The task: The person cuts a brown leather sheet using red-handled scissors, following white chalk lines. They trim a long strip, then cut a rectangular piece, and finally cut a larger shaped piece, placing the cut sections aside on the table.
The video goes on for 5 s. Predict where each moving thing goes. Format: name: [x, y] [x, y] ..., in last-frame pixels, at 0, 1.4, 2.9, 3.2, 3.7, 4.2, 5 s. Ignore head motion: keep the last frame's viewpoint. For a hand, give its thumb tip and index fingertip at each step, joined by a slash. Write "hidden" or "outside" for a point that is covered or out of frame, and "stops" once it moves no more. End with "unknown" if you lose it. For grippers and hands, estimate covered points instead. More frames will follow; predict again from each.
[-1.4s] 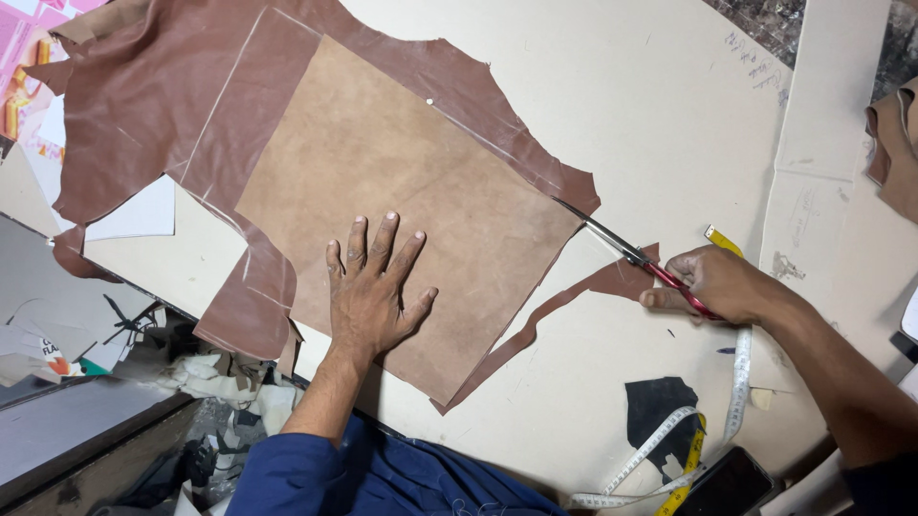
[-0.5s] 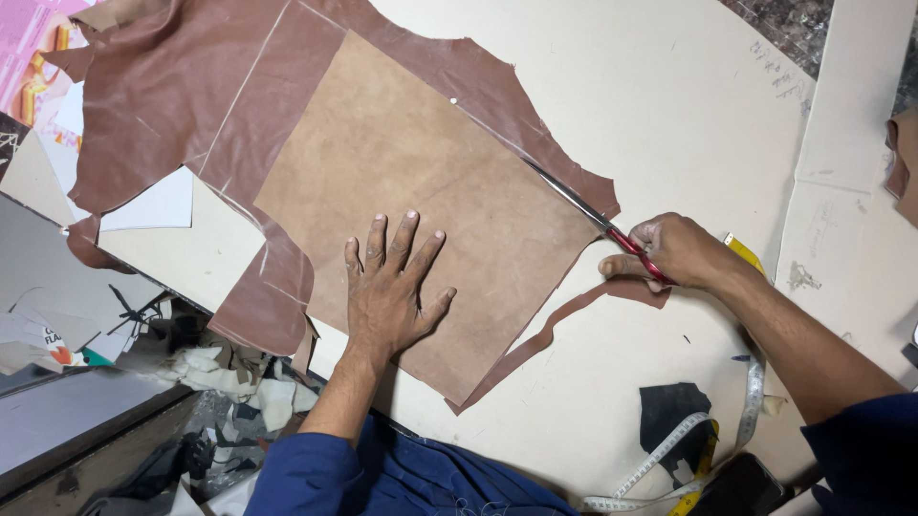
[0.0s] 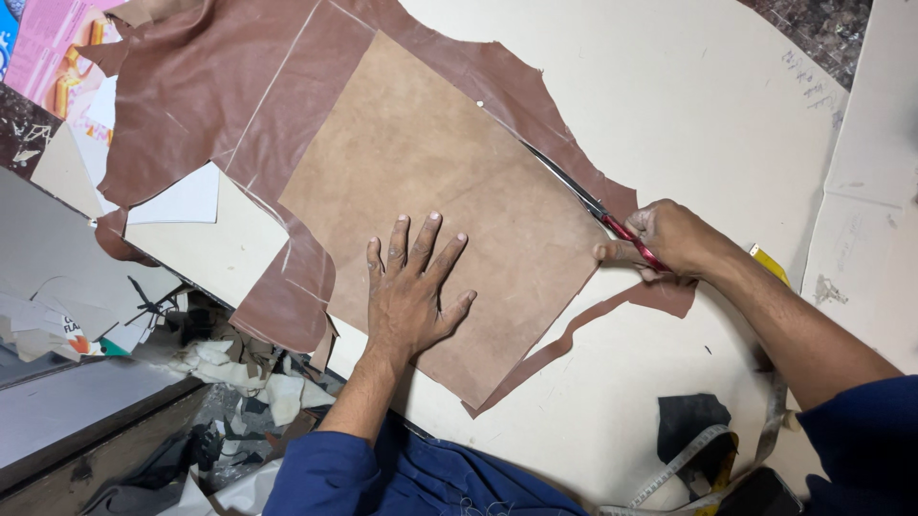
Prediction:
red-handled scissors: [602, 215] [526, 145] [470, 89] [537, 230] [389, 412] [344, 360] [375, 359]
left hand: [471, 295]/[462, 236] [474, 297]/[465, 238] [475, 297]/[465, 233] [397, 331]/[374, 288] [300, 340]/[305, 331] [297, 337]/[298, 321] [314, 328]/[310, 316]
right hand: [590, 254]/[642, 262] [519, 188]/[572, 194] [474, 138]/[526, 134] [528, 274]/[543, 292] [392, 441]/[389, 466] [334, 381]/[315, 396] [363, 387]/[373, 421]

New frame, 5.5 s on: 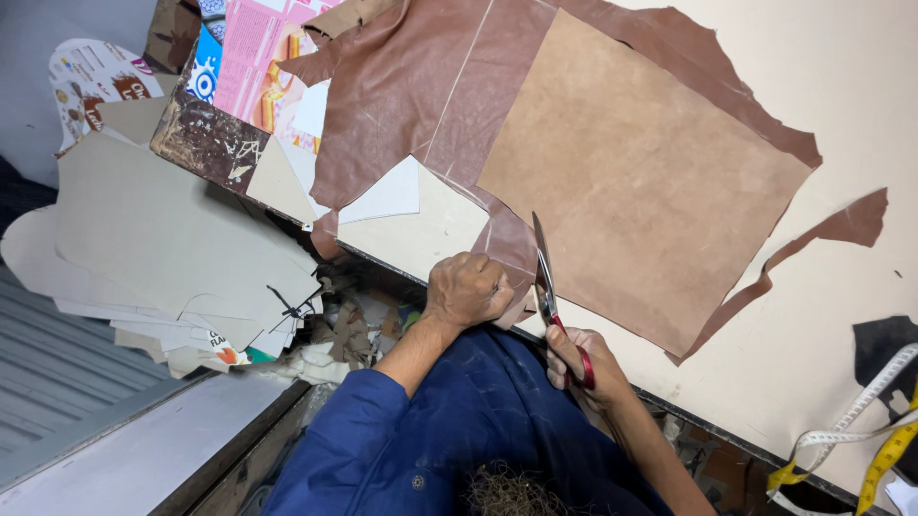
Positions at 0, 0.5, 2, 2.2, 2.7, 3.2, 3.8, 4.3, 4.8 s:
red-handled scissors: [549, 305] [565, 283] [549, 239] [548, 246] [480, 288] [467, 253] [479, 221] [493, 189] [510, 148]
brown leather sheet: [423, 93] [425, 93] [424, 90] [427, 82] [442, 74] [444, 69] [452, 67] [456, 63] [463, 60]
left hand: [502, 278]/[492, 280] [498, 276]/[488, 282] [528, 300]/[495, 280] [521, 290]/[505, 269] [383, 231]/[386, 232] [372, 200]/[374, 179] [418, 184]/[432, 156] stops
right hand: [551, 326]/[555, 356] [574, 303]/[594, 332] [552, 276]/[588, 278] [549, 283]/[579, 294] [477, 312]/[465, 338] [446, 268]/[433, 290] [459, 236]/[448, 268] [478, 199]/[459, 227] [498, 158]/[480, 202]

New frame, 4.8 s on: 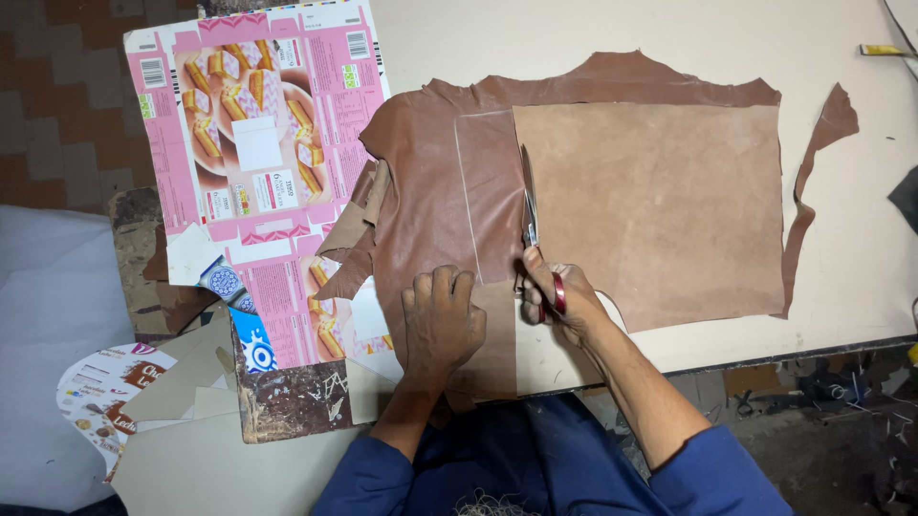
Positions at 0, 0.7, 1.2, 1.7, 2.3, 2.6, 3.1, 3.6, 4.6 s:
red-handled scissors: [531, 236] [528, 210] [520, 184] [787, 240] [841, 200] [829, 210] [827, 275] [797, 409] [774, 359]
left hand: [472, 308]/[469, 278] [473, 308]/[470, 279] [470, 307]/[466, 278] [528, 283]/[522, 265] [529, 238]/[472, 211] [628, 262]/[623, 239] [732, 316]/[734, 304] [736, 318]/[733, 311] [750, 318]/[759, 311]
right hand: [528, 251]/[533, 293] [517, 222]/[529, 259] [517, 192]/[518, 228] [752, 272]/[761, 281] [781, 272]/[796, 248] [806, 260]/[833, 238] [810, 317]/[793, 318] [807, 445]/[793, 467] [750, 391]/[751, 410]

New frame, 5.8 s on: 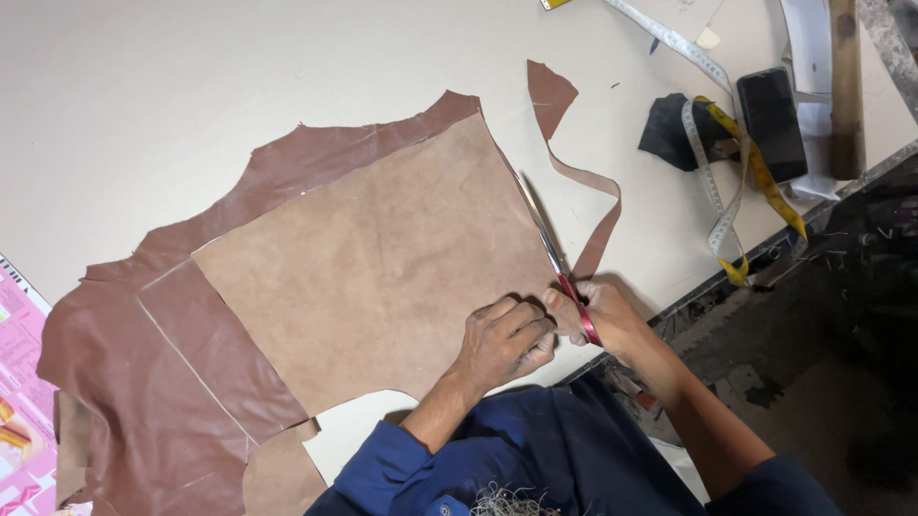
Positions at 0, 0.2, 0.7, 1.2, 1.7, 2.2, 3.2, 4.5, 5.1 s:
red-handled scissors: [559, 268] [561, 269] [547, 242] [543, 230] [537, 222] [577, 171] stops
brown leather sheet: [158, 373] [158, 373] [158, 373] [158, 373] [158, 373] [158, 373] [158, 373] [158, 373] [164, 410]
tan leather panel: [380, 265] [380, 265] [380, 265] [380, 265] [380, 265] [391, 257] [442, 276] hidden hidden
left hand: [545, 335]/[546, 329] [545, 334]/[548, 327] [543, 335]/[546, 328] [540, 335]/[542, 331] [539, 330]/[539, 325] [519, 337]/[513, 329] [379, 354]/[389, 360] [522, 174]/[492, 168] [321, 472]/[287, 488]
right hand: [548, 296]/[560, 317] [546, 297]/[560, 318] [532, 270]/[558, 295] [532, 260]/[562, 285] [531, 246]/[560, 271] [506, 211]/[516, 182] [457, 237]/[426, 205] outside [267, 172]/[267, 149]

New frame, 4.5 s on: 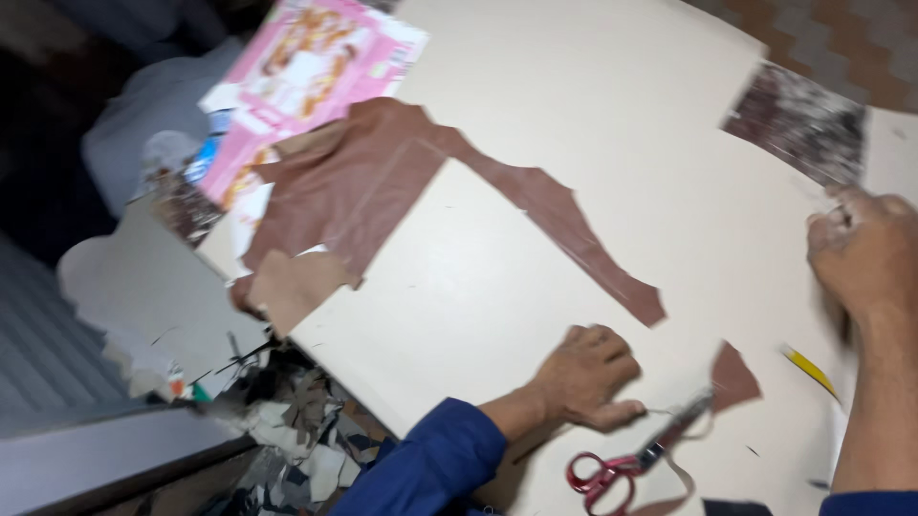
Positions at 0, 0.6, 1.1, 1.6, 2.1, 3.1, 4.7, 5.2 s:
brown leather sheet: [344, 193] [345, 196] [455, 22] [541, 153] [501, 308] [506, 303] [479, 279] [479, 279]
left hand: [631, 402]/[624, 373] [329, 317]/[314, 296] unknown
right hand: [808, 225]/[824, 196] [540, 198]/[557, 192] outside [748, 470]/[742, 478] [556, 409]/[567, 400] [503, 323]/[535, 282] unknown

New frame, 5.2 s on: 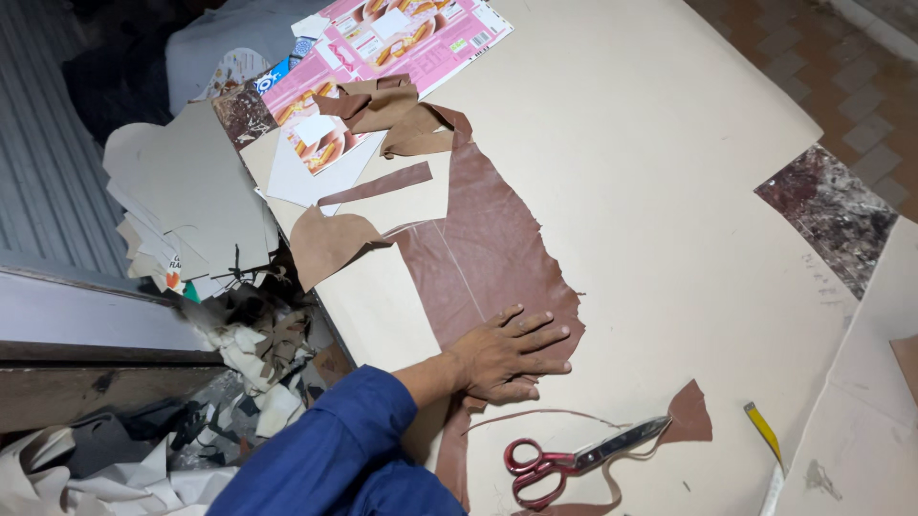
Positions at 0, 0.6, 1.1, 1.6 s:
brown leather sheet: [485, 258] [509, 285] [510, 247] [510, 247]
white card template: hidden [719, 413] [498, 316] [498, 316]
left hand: [536, 397]/[567, 368] [473, 262]/[482, 214] [440, 264]/[463, 243] [420, 332]/[431, 306]

